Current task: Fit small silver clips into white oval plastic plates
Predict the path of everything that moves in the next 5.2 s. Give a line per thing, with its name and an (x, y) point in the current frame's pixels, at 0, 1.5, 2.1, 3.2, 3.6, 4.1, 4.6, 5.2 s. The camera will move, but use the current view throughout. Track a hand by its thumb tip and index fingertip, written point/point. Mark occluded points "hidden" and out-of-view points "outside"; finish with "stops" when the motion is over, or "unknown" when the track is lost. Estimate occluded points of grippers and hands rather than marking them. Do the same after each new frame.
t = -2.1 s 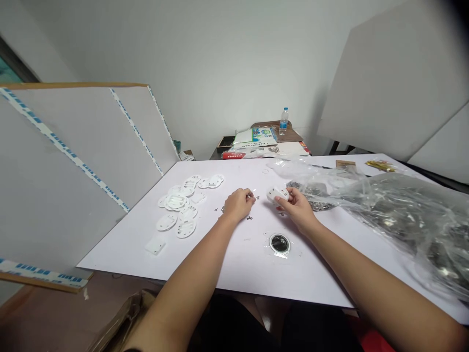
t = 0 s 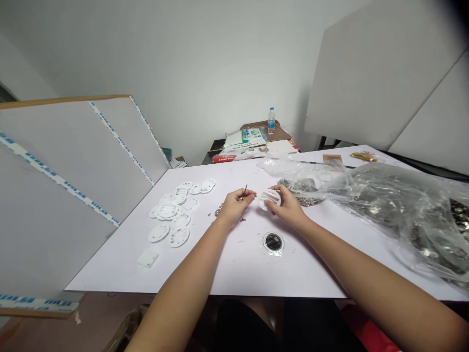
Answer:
thin metal pick tool: (245, 191) (242, 193) (245, 194) (249, 196) (248, 196) (249, 202) (249, 200) (254, 199)
left hand: (256, 195)/(255, 195) (258, 197)/(255, 196) (258, 200)/(255, 199) (258, 202)/(255, 202) (259, 201)/(257, 199) (260, 202)/(256, 204) (261, 202)/(257, 202) (253, 201)/(254, 199)
right hand: (266, 201)/(269, 193) (266, 204)/(266, 201) (265, 203)/(262, 200) (265, 204)/(263, 210) (265, 203)/(263, 207) (266, 203)/(265, 208) (266, 200)/(266, 206) (262, 219)/(261, 200)

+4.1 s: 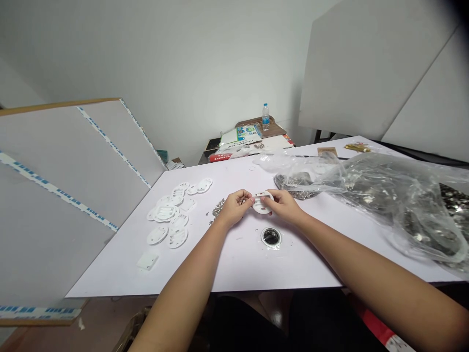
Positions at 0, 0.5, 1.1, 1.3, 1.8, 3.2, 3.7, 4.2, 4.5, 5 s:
thin metal pick tool: (245, 199) (245, 197) (250, 196) (246, 197) (249, 207) stops
left hand: (256, 198)/(252, 201) (257, 198)/(253, 199) (249, 198)/(250, 196) (242, 202)/(247, 202) (239, 212)/(250, 204) stops
right hand: (261, 199)/(261, 204) (262, 196)/(263, 202) (258, 215)/(257, 196) stops

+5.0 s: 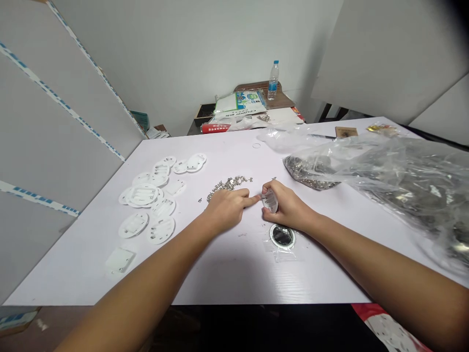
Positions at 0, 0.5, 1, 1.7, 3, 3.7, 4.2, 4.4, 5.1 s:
white oval plastic plate: (270, 200) (270, 200) (269, 201) (270, 201) (268, 202) (281, 179) (281, 180) (278, 180) (278, 185)
thin metal pick tool: (257, 198) (258, 200) (257, 200) (259, 202) (258, 198) (264, 174) (260, 173) (255, 175) (235, 169)
left hand: (239, 204)/(260, 198) (239, 206)/(260, 202) (239, 206)/(259, 202) (239, 207)/(260, 201) (240, 205)/(260, 197) (276, 180)/(271, 181) (275, 183)/(268, 183) (275, 186)/(268, 184) (237, 180)/(237, 180)
right hand: (266, 209)/(263, 195) (266, 210)/(264, 195) (266, 210)/(264, 194) (266, 209)/(264, 195) (265, 211)/(263, 197) (292, 163)/(272, 179) (287, 173)/(274, 187) (285, 175)/(275, 187) (283, 175)/(281, 182)

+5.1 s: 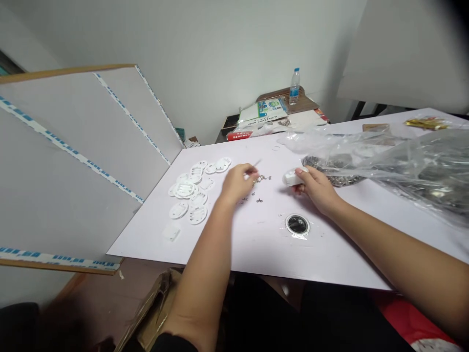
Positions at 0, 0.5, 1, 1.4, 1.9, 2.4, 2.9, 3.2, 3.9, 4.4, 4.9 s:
white oval plastic plate: (292, 178) (291, 178) (290, 179) (287, 185) (283, 185) (283, 187) (283, 188) (283, 189) (284, 188) stops
thin metal pick tool: (254, 166) (236, 177) (234, 175) (251, 162) (263, 170) (268, 175) (271, 178) (271, 178) (273, 180) (265, 175) (265, 173)
left hand: (256, 175)/(256, 175) (239, 192)/(237, 188) (234, 185)/(234, 185) (260, 170)/(259, 174) (272, 180)/(272, 177) (274, 187)/(273, 186) (275, 190)/(273, 187) (275, 190)/(272, 188) (276, 190)/(276, 191) (278, 188)/(272, 189) (277, 190)/(266, 189)
right hand: (295, 169)/(295, 177) (292, 173)/(292, 179) (291, 174)/(291, 180) (283, 186)/(285, 181) (286, 193)/(282, 181) (287, 194)/(280, 181) (285, 195)/(278, 181) (284, 195)/(278, 182) (286, 194)/(280, 181) (288, 194)/(285, 178) (290, 197)/(287, 178)

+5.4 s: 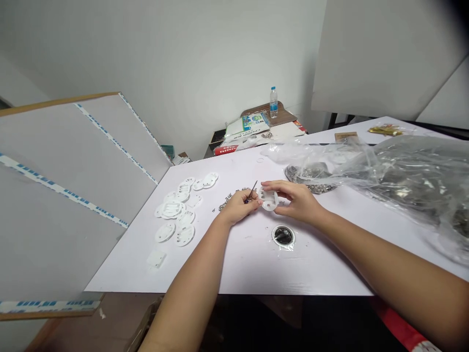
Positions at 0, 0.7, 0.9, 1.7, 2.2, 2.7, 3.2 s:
thin metal pick tool: (252, 190) (258, 206) (258, 205) (258, 206) (260, 206) (254, 197) (256, 190)
left hand: (264, 201)/(256, 203) (257, 208)/(265, 205) (256, 209)/(264, 206) (256, 207)/(262, 211) (257, 208)/(262, 211) (262, 199)/(262, 193) (264, 197)/(260, 197)
right hand: (272, 207)/(264, 192) (277, 210)/(266, 198) (278, 211)/(266, 198) (276, 210)/(270, 204) (276, 210)/(271, 204) (270, 194)/(274, 190) (269, 191)/(277, 199)

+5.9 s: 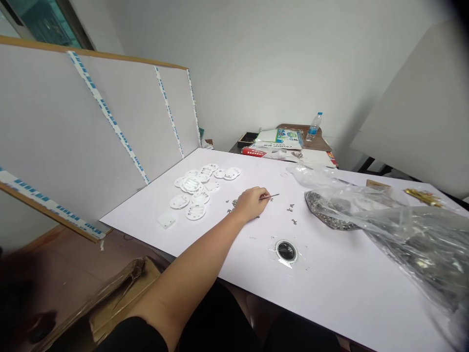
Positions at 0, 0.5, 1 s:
thin metal pick tool: (270, 197) (237, 170) (246, 164)
white oval plastic plate: (232, 174) (237, 172) (243, 169)
left hand: (267, 199)/(269, 200) (237, 178)/(233, 171) (249, 166)/(247, 165)

